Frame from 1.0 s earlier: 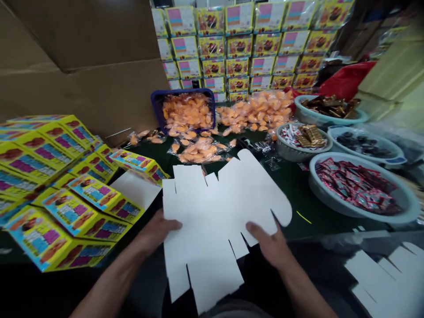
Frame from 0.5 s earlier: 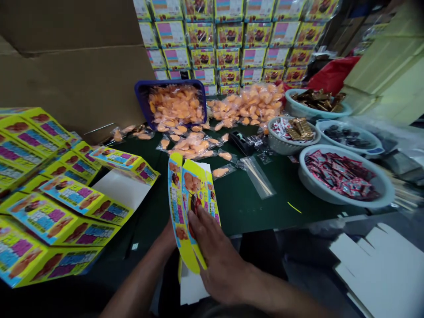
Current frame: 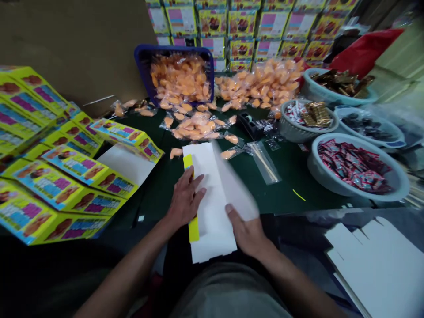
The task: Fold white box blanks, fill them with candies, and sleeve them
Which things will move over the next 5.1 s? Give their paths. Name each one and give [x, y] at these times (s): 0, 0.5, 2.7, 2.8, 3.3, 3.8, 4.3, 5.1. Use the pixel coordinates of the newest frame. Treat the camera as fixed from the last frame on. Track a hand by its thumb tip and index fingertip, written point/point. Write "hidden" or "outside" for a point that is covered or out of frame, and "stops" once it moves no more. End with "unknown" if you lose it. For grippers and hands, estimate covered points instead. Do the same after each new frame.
white and yellow cardboard box blank: [213, 201] [228, 187] [228, 169] [228, 168] [224, 169] [225, 171] stops
left hand: [204, 190]/[203, 178] [184, 227]/[191, 219] [199, 201]/[195, 198] [199, 201]/[195, 192] [210, 210]/[216, 194] [220, 208]/[226, 197] [220, 209]/[226, 209] [221, 207]/[227, 207]
right hand: [228, 210]/[226, 190] [245, 200]/[247, 187] unknown

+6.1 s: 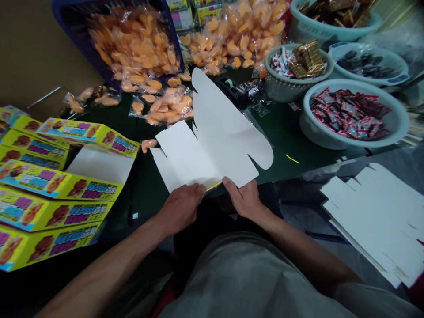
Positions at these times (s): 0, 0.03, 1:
white and yellow cardboard box blank: [209, 150] [208, 150] [217, 153]
left hand: [194, 200]/[201, 198] [195, 200]/[201, 198] [200, 198]/[194, 204]

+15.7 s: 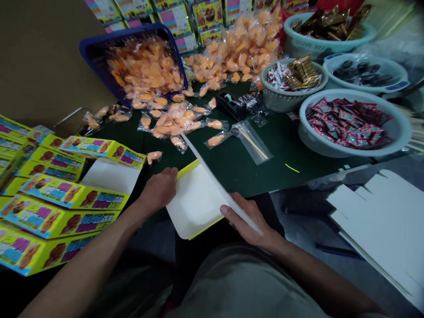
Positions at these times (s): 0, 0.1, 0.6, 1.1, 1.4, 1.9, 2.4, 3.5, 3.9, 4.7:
white and yellow cardboard box blank: [204, 193] [208, 182] [212, 161] [182, 160] [182, 160] [185, 160] [190, 162] stops
clear packet of wooden sticks: [252, 142] [252, 142] [252, 142] [252, 142] [254, 134] [264, 144] [229, 170] [164, 214] [148, 232] [170, 207]
left hand: [173, 179]/[175, 176] [173, 178]/[176, 174] [191, 205]/[191, 179] [192, 204]/[195, 204] [196, 200]/[199, 202] [195, 198]/[198, 203] [197, 200]/[200, 203] [147, 260]/[152, 270] [153, 255]/[161, 239] [161, 269]/[160, 282]
right hand: [225, 208]/[223, 202] [228, 206]/[228, 201] [239, 169]/[239, 176] [262, 149]/[264, 150] [272, 144]/[271, 149] [294, 157]/[292, 158] [280, 178]/[280, 178] [226, 188]/[227, 189] [218, 198]/[218, 198] [226, 184]/[227, 186]

